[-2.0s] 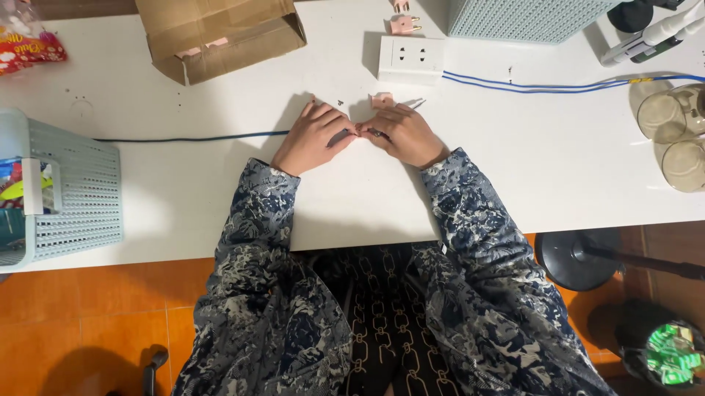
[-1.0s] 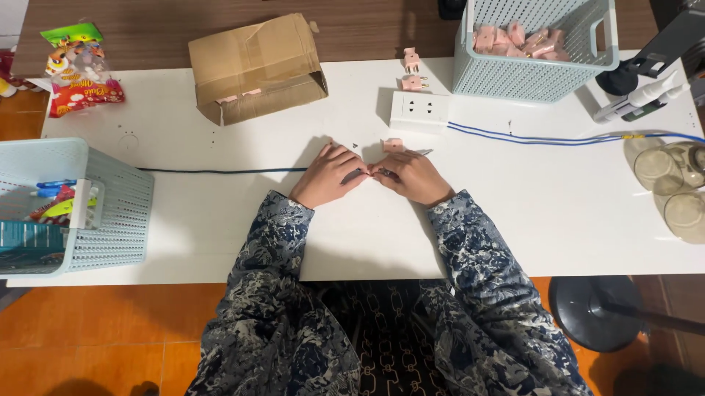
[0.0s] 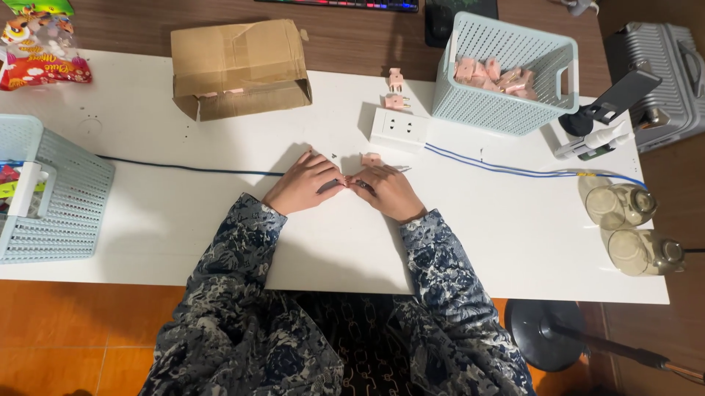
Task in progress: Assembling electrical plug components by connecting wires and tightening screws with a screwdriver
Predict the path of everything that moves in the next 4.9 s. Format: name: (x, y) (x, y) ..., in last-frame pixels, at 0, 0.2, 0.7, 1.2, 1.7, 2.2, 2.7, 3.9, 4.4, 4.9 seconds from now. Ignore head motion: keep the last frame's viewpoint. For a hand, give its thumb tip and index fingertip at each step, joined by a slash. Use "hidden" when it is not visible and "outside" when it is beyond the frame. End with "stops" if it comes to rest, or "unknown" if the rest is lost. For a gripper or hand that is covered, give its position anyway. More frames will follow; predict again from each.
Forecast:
small clear-handled screwdriver: (384, 176) (385, 175) (385, 175) (385, 176) (384, 174) (390, 169) (388, 170) (378, 154) stops
dark blue cable with stripped ends: (218, 171) (218, 170) (222, 169) (223, 167) (222, 166) (222, 165) (222, 161) (238, 162) stops
left hand: (341, 187)/(340, 183) (340, 186)/(339, 182) (341, 185)/(340, 182) (343, 186)/(342, 181) (342, 183)/(345, 171) (337, 170)/(342, 169) (303, 148)/(308, 132) (356, 183)/(357, 167) (349, 173)/(351, 158) (361, 180)/(357, 168)
right hand: (349, 185)/(352, 182) (348, 187)/(350, 181) (349, 187)/(351, 181) (352, 185)/(353, 181) (350, 187)/(351, 179) (351, 182)/(357, 168) (352, 182)/(357, 167) (379, 154)/(373, 134) (377, 150)/(381, 129) (373, 151)/(376, 133)

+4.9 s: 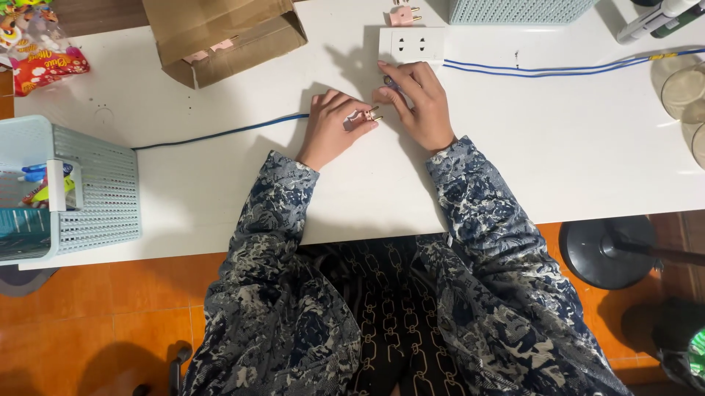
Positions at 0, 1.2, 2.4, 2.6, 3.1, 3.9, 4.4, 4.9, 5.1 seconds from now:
pink plug cover: (378, 97) (378, 97) (378, 97) (378, 97) (378, 97) (378, 97) (378, 97) (375, 101) (367, 109)
small clear-handled screwdriver: (391, 86) (383, 88) (376, 103) (378, 103) (378, 105) (413, 96) (416, 98) (411, 96) (407, 97)
left hand: (376, 124)/(370, 112) (368, 122)/(362, 116) (368, 131)/(361, 120) (369, 132)/(360, 124) (371, 132)/(359, 125) (369, 133)/(369, 119) (370, 133)/(369, 117) (361, 133)/(360, 106) (350, 118)/(347, 92)
right hand: (383, 88)/(382, 65) (390, 87)/(388, 58) (380, 102)/(368, 79) (369, 107)/(366, 84) (370, 110)/(366, 87) (389, 102)/(394, 64) (393, 111)/(394, 88) (380, 113)/(386, 94) (374, 119)/(375, 101)

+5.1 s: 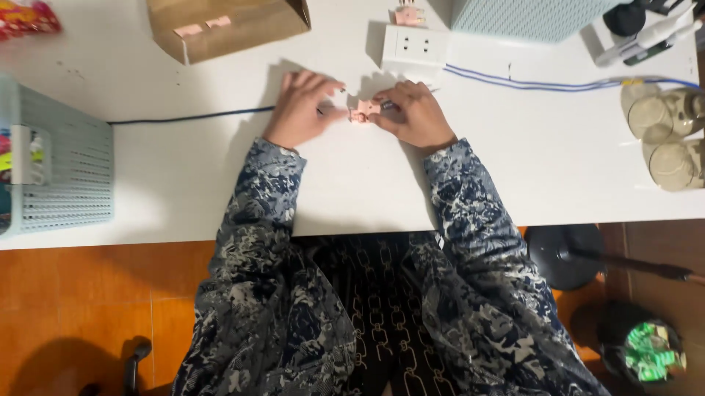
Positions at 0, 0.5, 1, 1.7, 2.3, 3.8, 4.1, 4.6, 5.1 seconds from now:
pink plug body with metal prongs: (360, 116) (361, 115) (363, 116) (361, 117) (360, 118) (363, 102) (358, 99) (334, 74) (319, 62)
pink plug cover: (369, 107) (362, 112) (363, 113) (362, 115) (361, 116) (363, 100) (359, 97) (334, 74) (319, 64)
small clear-handled screwdriver: (405, 99) (399, 105) (401, 104) (401, 105) (399, 106) (401, 99) (397, 98) (381, 97) (365, 91)
left hand: (348, 114)/(345, 87) (340, 99)/(343, 94) (338, 104)/(338, 101) (334, 107)/(331, 103) (344, 108)/(338, 105) (360, 113)/(367, 95) (353, 102)/(361, 86) (335, 84)/(330, 66) (325, 74)/(316, 60)
right hand: (372, 118)/(374, 100) (365, 122)/(367, 105) (364, 126)/(368, 103) (367, 126)/(371, 106) (366, 127)/(370, 107) (362, 115)/(371, 94) (360, 113)/(373, 79) (343, 109)/(351, 85) (337, 99)/(338, 91)

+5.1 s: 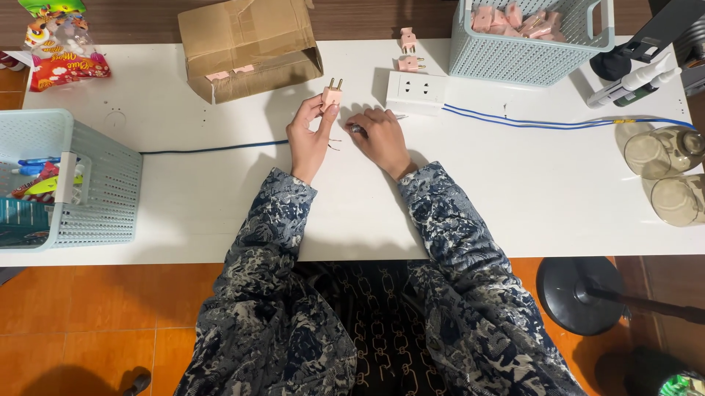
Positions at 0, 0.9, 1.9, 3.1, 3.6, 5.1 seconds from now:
pink plug body with metal prongs: (332, 97) (335, 97) (356, 111) (362, 116) (340, 98) (345, 102)
pink plug cover: (332, 98) (335, 98) (356, 112) (362, 117) (340, 99) (346, 103)
small clear-handled screwdriver: (373, 123) (377, 123) (390, 123) (395, 108) (430, 105) (379, 118)
left hand: (336, 106)/(329, 95) (340, 107)/(333, 97) (354, 120)/(358, 113) (356, 123)/(360, 117) (333, 102)/(339, 98) (339, 108)/(343, 105)
right hand: (348, 130)/(348, 123) (353, 129)/(353, 121) (362, 126)/(365, 121) (359, 122)/(386, 100) (415, 102)/(421, 97) (382, 123)/(380, 113)

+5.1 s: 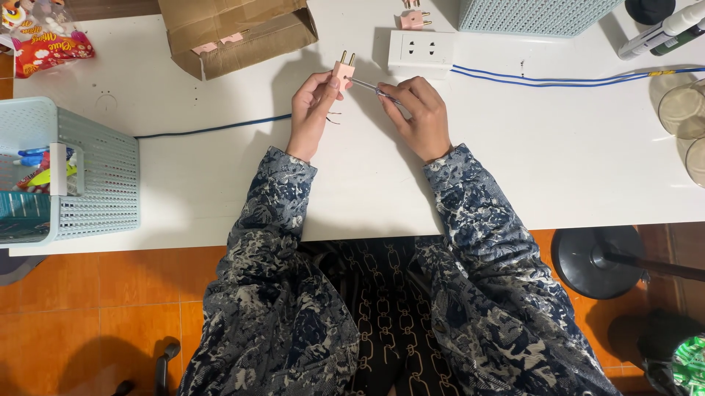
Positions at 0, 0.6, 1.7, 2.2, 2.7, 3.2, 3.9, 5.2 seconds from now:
left hand: (336, 82)/(341, 77) (353, 91)/(345, 83) stops

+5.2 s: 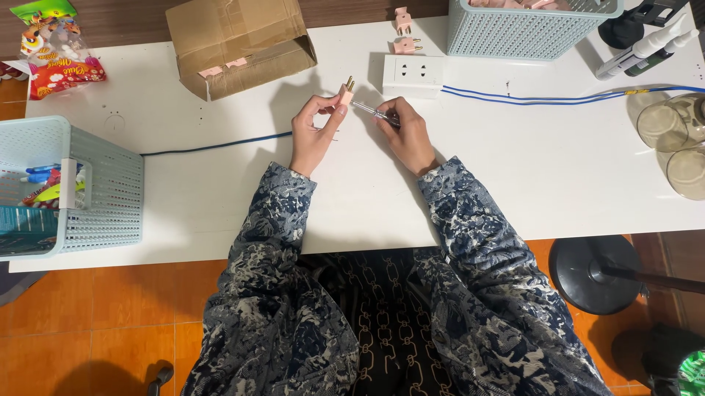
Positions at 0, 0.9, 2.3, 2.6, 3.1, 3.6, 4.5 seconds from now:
pink plug body with metal prongs: (346, 96) (329, 93) hidden hidden hidden hidden hidden
pink plug cover: (347, 97) (329, 94) hidden hidden hidden hidden hidden
small clear-handled screwdriver: (378, 113) (376, 118) hidden hidden hidden (384, 128) (384, 128)
left hand: (347, 108)/(340, 98) (325, 104)/(321, 96) (280, 92)/(267, 76) (282, 95)/(268, 78) (284, 98)/(272, 82) (330, 130)/(323, 130) (358, 134)/(353, 138)

